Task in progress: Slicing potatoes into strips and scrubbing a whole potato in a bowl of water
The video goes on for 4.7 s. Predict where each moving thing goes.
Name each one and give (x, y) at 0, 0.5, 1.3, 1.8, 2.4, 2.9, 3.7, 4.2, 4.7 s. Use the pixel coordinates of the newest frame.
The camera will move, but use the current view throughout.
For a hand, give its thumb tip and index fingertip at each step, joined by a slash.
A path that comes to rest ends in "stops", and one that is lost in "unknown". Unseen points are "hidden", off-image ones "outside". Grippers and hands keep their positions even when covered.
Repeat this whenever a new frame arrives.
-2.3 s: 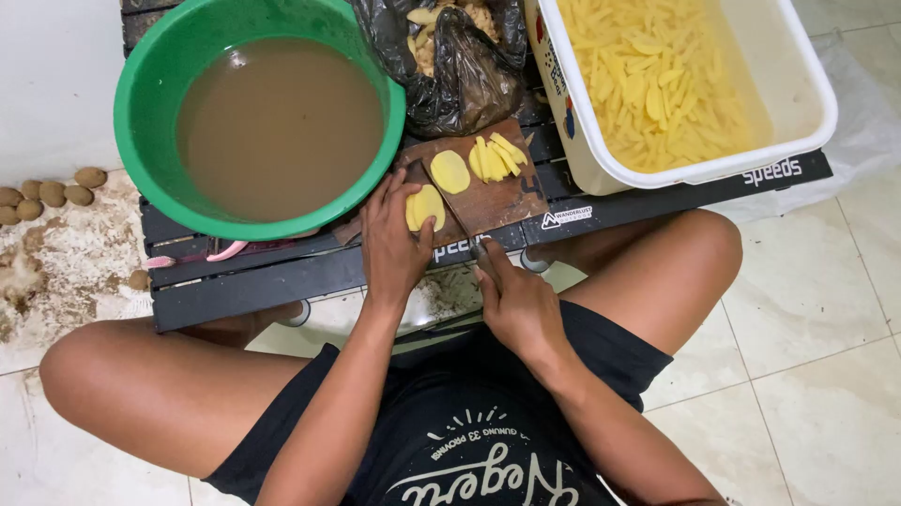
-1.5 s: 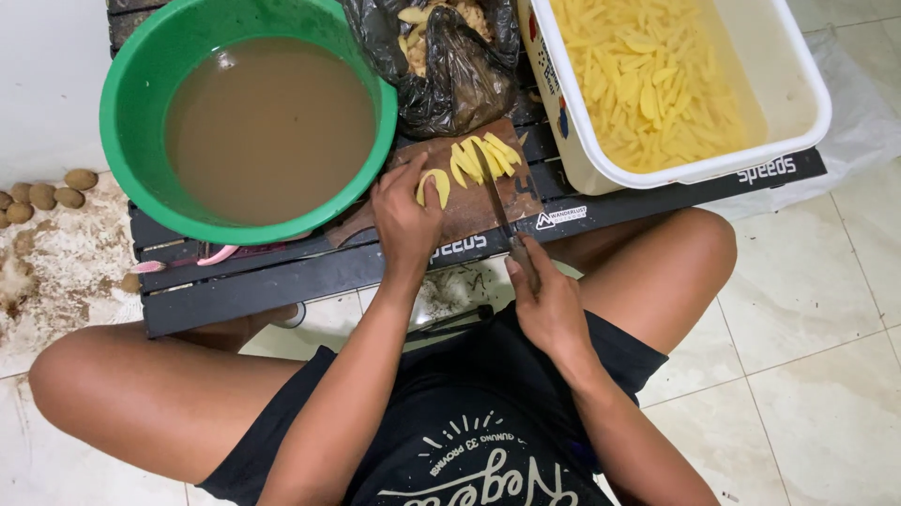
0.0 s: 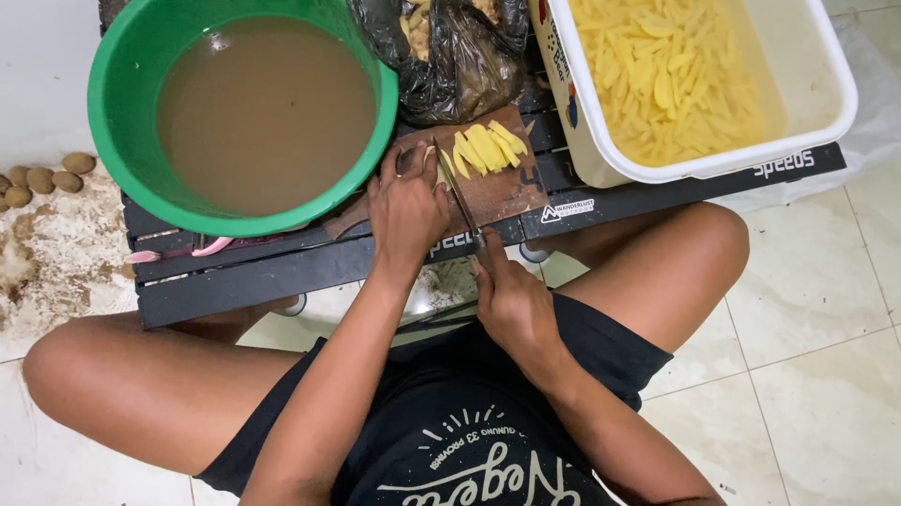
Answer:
kitchen knife: (466, 214) (463, 217) (477, 232) (493, 238) (463, 215) (462, 215) (496, 254) (463, 221) (458, 220)
right hand: (474, 266)/(485, 231) (474, 271)/(484, 234) (491, 295)/(499, 259) (507, 289)/(516, 253) (474, 270)/(483, 235) (475, 268)/(485, 238) (514, 316)/(521, 281) (475, 269)/(482, 237) (469, 272)/(480, 235)

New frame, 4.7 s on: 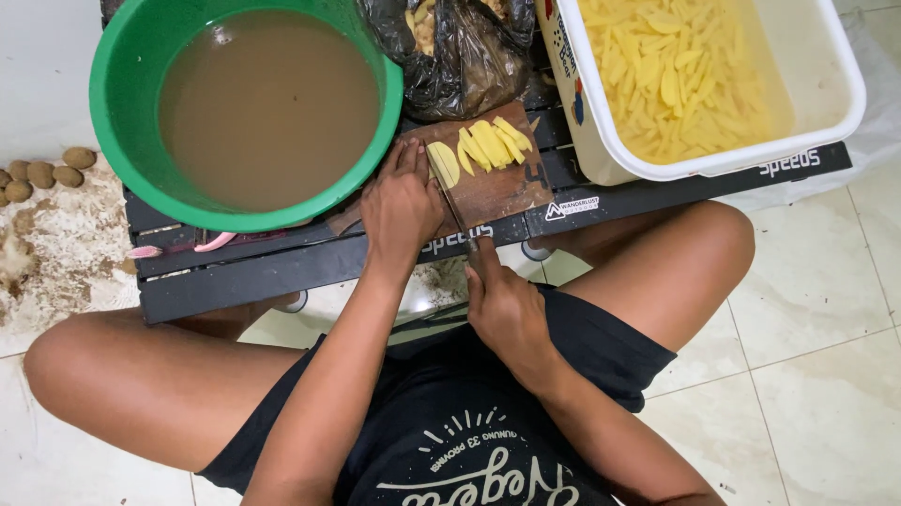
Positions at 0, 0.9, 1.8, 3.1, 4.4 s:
kitchen knife: (459, 219) (472, 238) (455, 221) (460, 234) (451, 220)
right hand: (469, 271)/(481, 234) (490, 302)/(498, 266) (469, 274)/(478, 241) (472, 286)/(483, 255) (464, 276)/(474, 243)

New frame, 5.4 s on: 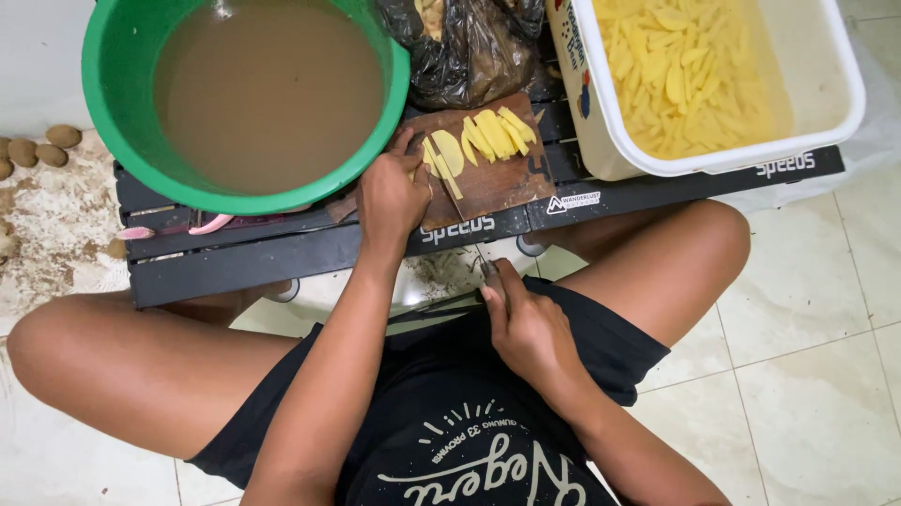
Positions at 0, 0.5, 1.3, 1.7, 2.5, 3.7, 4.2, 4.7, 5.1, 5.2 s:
kitchen knife: (469, 236) (471, 243) (486, 215) (482, 212) (461, 226) (480, 218) (471, 216) (469, 216) (470, 214) (468, 208)
round potato slice: (445, 155) (445, 168) (471, 155) hidden hidden hidden hidden hidden hidden hidden
oval potato slice: hidden (413, 198) (410, 195) (438, 182) (408, 183) (440, 174) stops
left hand: (425, 174)/(425, 151) (429, 219)/(401, 167) (429, 215)/(399, 171) (458, 203)/(432, 154) (416, 205)/(414, 179) (459, 203)/(431, 153) (456, 196)/(445, 162) stops
right hand: (486, 293)/(496, 262) (481, 289)/(488, 258) (494, 265)/(504, 238) (495, 264)/(504, 238) (477, 283)/(485, 256) (492, 274)/(503, 248) (476, 270)/(490, 238) (478, 271)/(490, 242) (482, 272)/(496, 241) (474, 255)/(490, 228)

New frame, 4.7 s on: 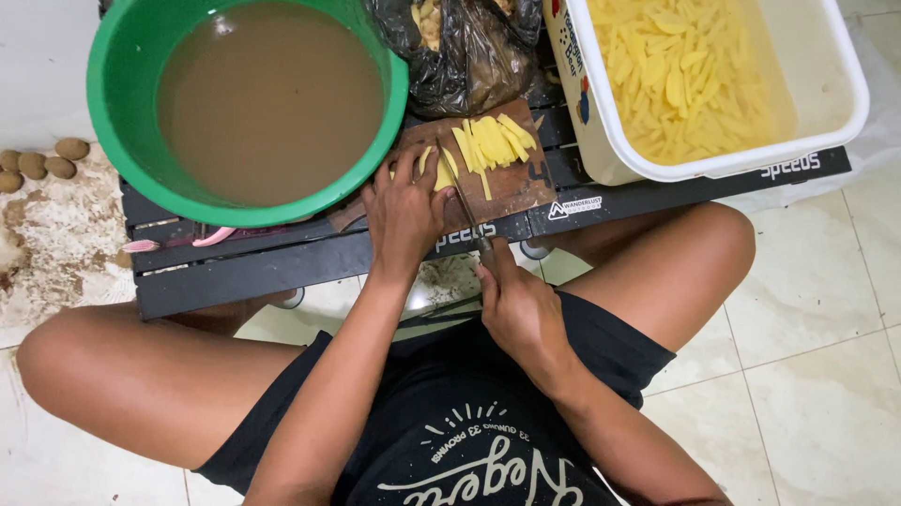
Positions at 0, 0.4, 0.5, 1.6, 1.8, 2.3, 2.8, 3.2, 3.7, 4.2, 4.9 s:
kitchen knife: (469, 214) (470, 212) (467, 206) (473, 220) (471, 218) (473, 222) (469, 215) (486, 239) (477, 224) (470, 225) (469, 223)
right hand: (478, 270)/(491, 240) (482, 271)/(496, 239) (474, 254)/(490, 226) (481, 272)/(496, 244) (482, 274)/(496, 243) (480, 276)/(495, 246) (476, 264)/(489, 236) (497, 296)/(507, 270) (486, 277)/(494, 247) stops

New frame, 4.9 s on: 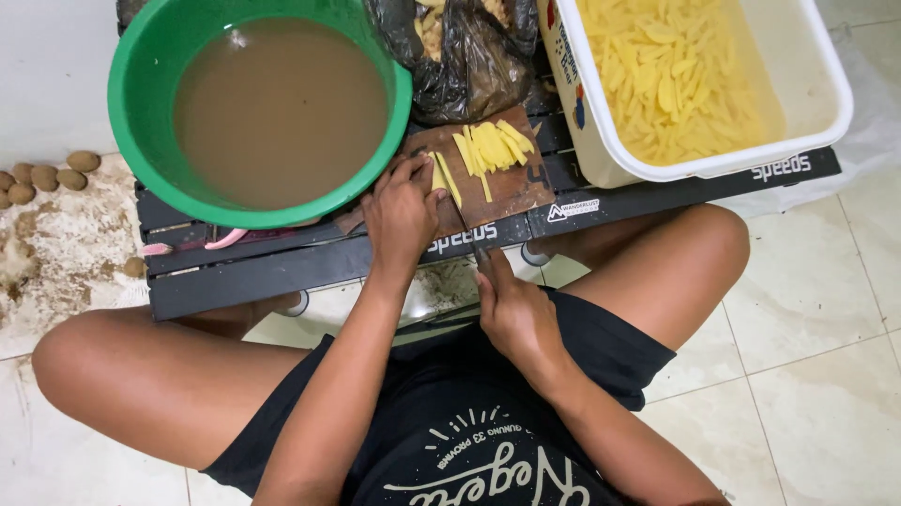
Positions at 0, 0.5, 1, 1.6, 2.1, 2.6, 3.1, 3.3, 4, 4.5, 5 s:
kitchen knife: (465, 226) (482, 223) (465, 227) (462, 226) (458, 221) (472, 238) (499, 249) (476, 234) (462, 229) (460, 227) (485, 244)
right hand: (478, 279)/(488, 252) (498, 271)/(499, 251) (478, 273)/(486, 248) (471, 279)/(484, 248) (467, 274)/(483, 242) (488, 293)/(499, 265) (524, 308)/(527, 281) (494, 289)/(500, 259) (475, 279)/(486, 251) (470, 271)/(481, 244) (513, 299)/(509, 274)

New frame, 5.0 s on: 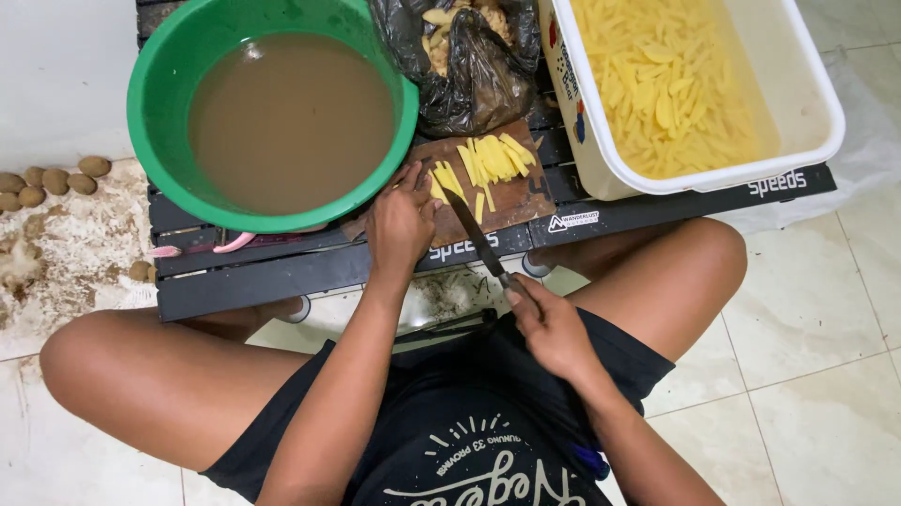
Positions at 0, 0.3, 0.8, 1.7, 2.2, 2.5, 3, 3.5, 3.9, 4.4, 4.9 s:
kitchen knife: (484, 250) (492, 244) (466, 240) (462, 238) (459, 231) (484, 256) (502, 255) (475, 235) (484, 228) (478, 228) (472, 229)
oval potato slice: (436, 186) (436, 187) (438, 188) (436, 190) (436, 186) (437, 184) (453, 174) hidden hidden hidden hidden
small potato slice: hidden hidden hidden hidden hidden hidden hidden (411, 203) (430, 205) (433, 203) (440, 204)
left hand: (439, 207)/(434, 181) (439, 206)/(433, 180) (437, 206)/(436, 185) (433, 205)/(436, 184) (434, 203)/(434, 184) (436, 202)/(436, 184) (455, 201)/(442, 165) (415, 227)/(407, 201) (430, 201)/(416, 178) (432, 225)/(431, 198) (441, 222)/(447, 192)
right hand: (510, 304)/(507, 280) (519, 290)/(517, 271) (478, 287)/(486, 258) (473, 289)/(486, 260) (473, 281)/(480, 252) (503, 311)/(506, 281) (522, 309)/(525, 281) (493, 274)/(501, 251) (499, 264)/(505, 244) (490, 283)/(499, 254) (484, 279)/(490, 253)

